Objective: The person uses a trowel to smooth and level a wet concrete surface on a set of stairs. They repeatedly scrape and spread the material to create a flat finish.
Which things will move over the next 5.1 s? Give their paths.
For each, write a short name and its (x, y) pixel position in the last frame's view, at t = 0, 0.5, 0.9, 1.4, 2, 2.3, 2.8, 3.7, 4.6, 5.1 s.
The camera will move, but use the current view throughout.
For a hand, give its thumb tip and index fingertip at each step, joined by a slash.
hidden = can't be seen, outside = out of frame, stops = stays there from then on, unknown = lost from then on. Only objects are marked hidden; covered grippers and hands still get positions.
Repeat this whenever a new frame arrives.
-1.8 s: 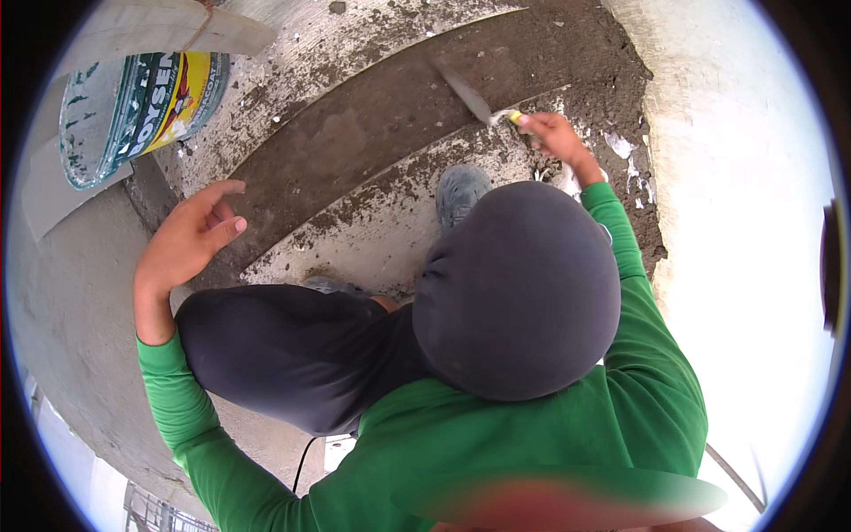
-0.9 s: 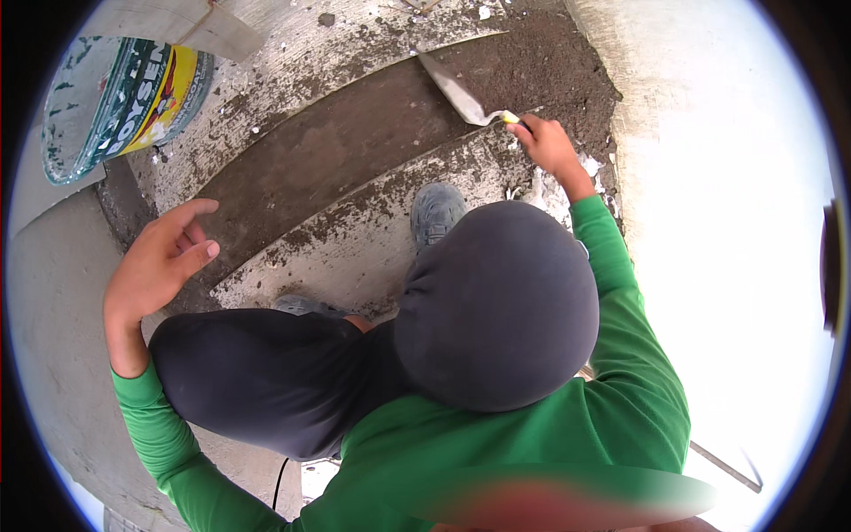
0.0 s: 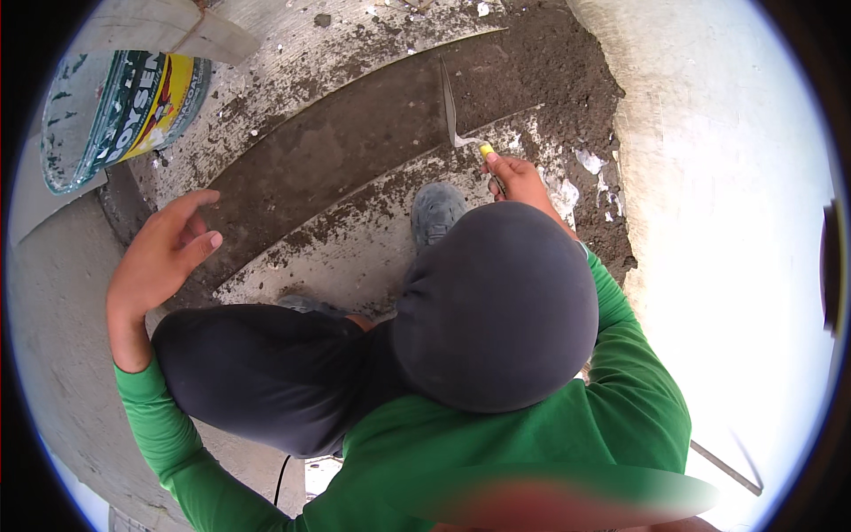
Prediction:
pointed trowel with yellow and black handle: (457, 128) (483, 122) (442, 94) (453, 46) (473, 55) (473, 56) (392, 60) (477, 106) (482, 76) (429, 38)
left hand: (215, 243)/(212, 201) (211, 244)/(208, 201) (400, 150)/(391, 152) (442, 83)/(434, 67) (455, 81)/(449, 64) (458, 84)/(450, 73) (381, 106)/(367, 97) (451, 136)/(442, 123) (487, 106)/(472, 101) (445, 76)/(427, 68)
right hand: (494, 153)/(487, 172) (512, 146)/(502, 165) (436, 131)/(426, 128) (481, 135)/(497, 122) (467, 130)/(496, 117) (466, 131)/(495, 117) (522, 77)/(526, 70) (455, 157)/(464, 154) (445, 163)/(455, 161) (444, 159)/(456, 163)

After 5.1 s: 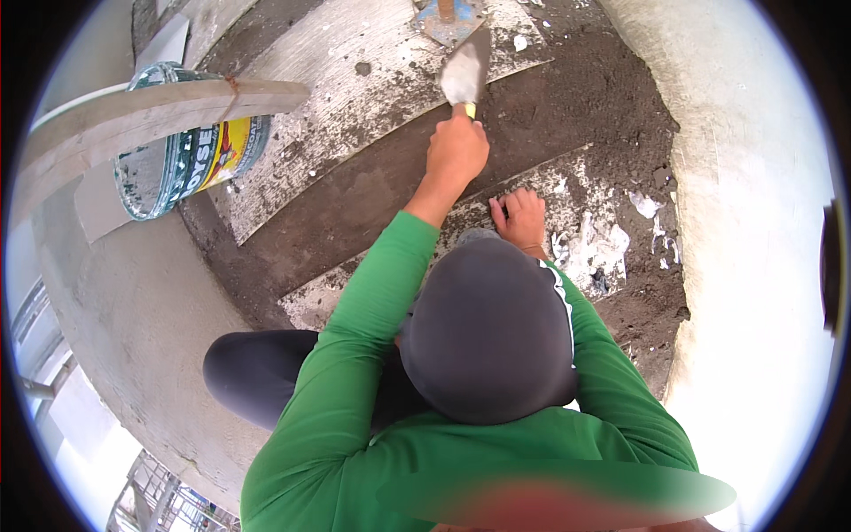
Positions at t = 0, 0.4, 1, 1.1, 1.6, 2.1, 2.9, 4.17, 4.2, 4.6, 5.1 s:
pointed trowel with yellow and black handle: (465, 82) (492, 92) (464, 118) (494, 94) (533, 107) (344, 129) (398, 109) (464, 131) (464, 132) (409, 214) (437, 190)
left hand: (482, 122)/(467, 112) (498, 125)/(485, 119) (471, 157)/(462, 149) (500, 124)/(492, 129) (522, 136)/(513, 132) (369, 157)/(355, 156) (404, 158)/(393, 146) (467, 223)/(463, 194) (456, 230)/(456, 205) (267, 272)/(256, 247) (244, 275)/(235, 241)
right hand: (492, 201)/(504, 205) (492, 200)/(503, 205) (496, 205)/(507, 209) (495, 199)/(506, 203) (489, 199)/(500, 202) (495, 200)/(506, 203) (490, 198)/(493, 196) (467, 185)/(470, 177) (467, 185)/(470, 177) (438, 218)/(436, 206) (468, 203)/(471, 190)

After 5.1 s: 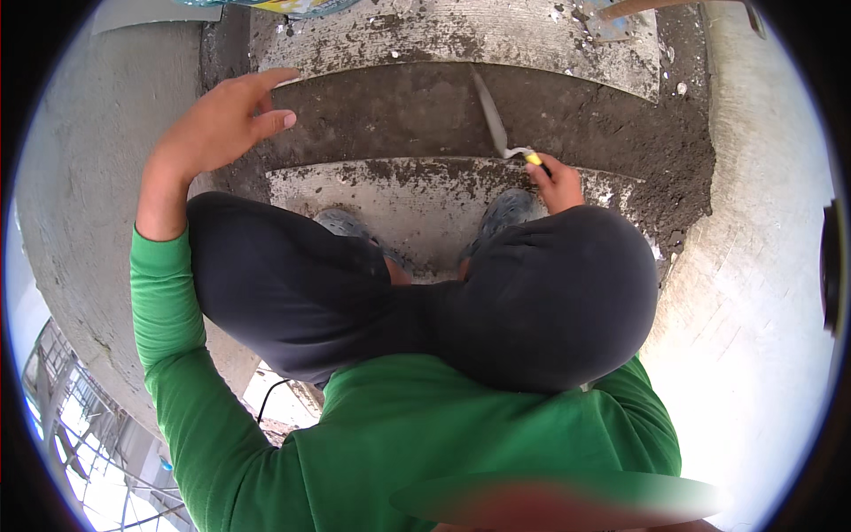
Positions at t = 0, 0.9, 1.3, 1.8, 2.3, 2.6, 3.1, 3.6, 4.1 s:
pointed trowel with yellow and black handle: (503, 138) (503, 156) (572, 148) (605, 152) (458, 130) (558, 142) (586, 154) (566, 150) (606, 159)
left hand: (290, 114)/(295, 71) (293, 114)/(307, 68) (281, 125)/(293, 78) (279, 121)/(288, 74) (306, 110)/(321, 66) (275, 127)/(286, 83) (278, 122)/(288, 79) (283, 119)/(298, 74) (272, 125)/(287, 81)
right hand: (527, 166)/(531, 157) (543, 183)/(544, 176) (587, 178)/(587, 178) (626, 184)/(628, 182) (488, 144)/(500, 148) (582, 170)/(594, 170) (602, 190)/(610, 187) (587, 189)/(596, 185) (620, 195)/(628, 192)

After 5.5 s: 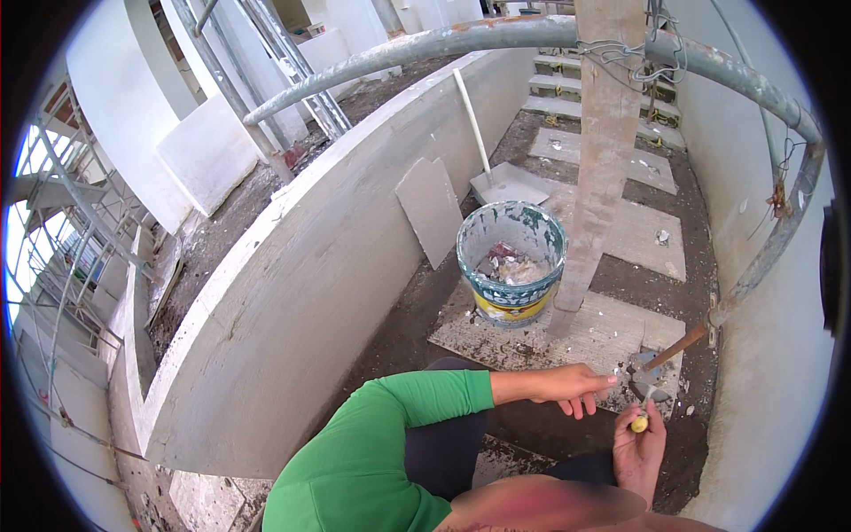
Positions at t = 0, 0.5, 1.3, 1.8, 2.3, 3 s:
pointed trowel with yellow and black handle: (645, 396) (584, 369) (564, 362) (579, 375) (559, 376) (472, 469)
left hand: (613, 383)/(599, 403) (602, 383)/(596, 399) (578, 376)/(573, 391) (585, 393)/(578, 409) (557, 405)/(546, 419) (458, 483)/(447, 473)
right hand: (651, 402)/(640, 405) (622, 422)/(614, 406) (635, 453)/(608, 455) (577, 467)/(583, 452) (572, 444)/(573, 433) outside

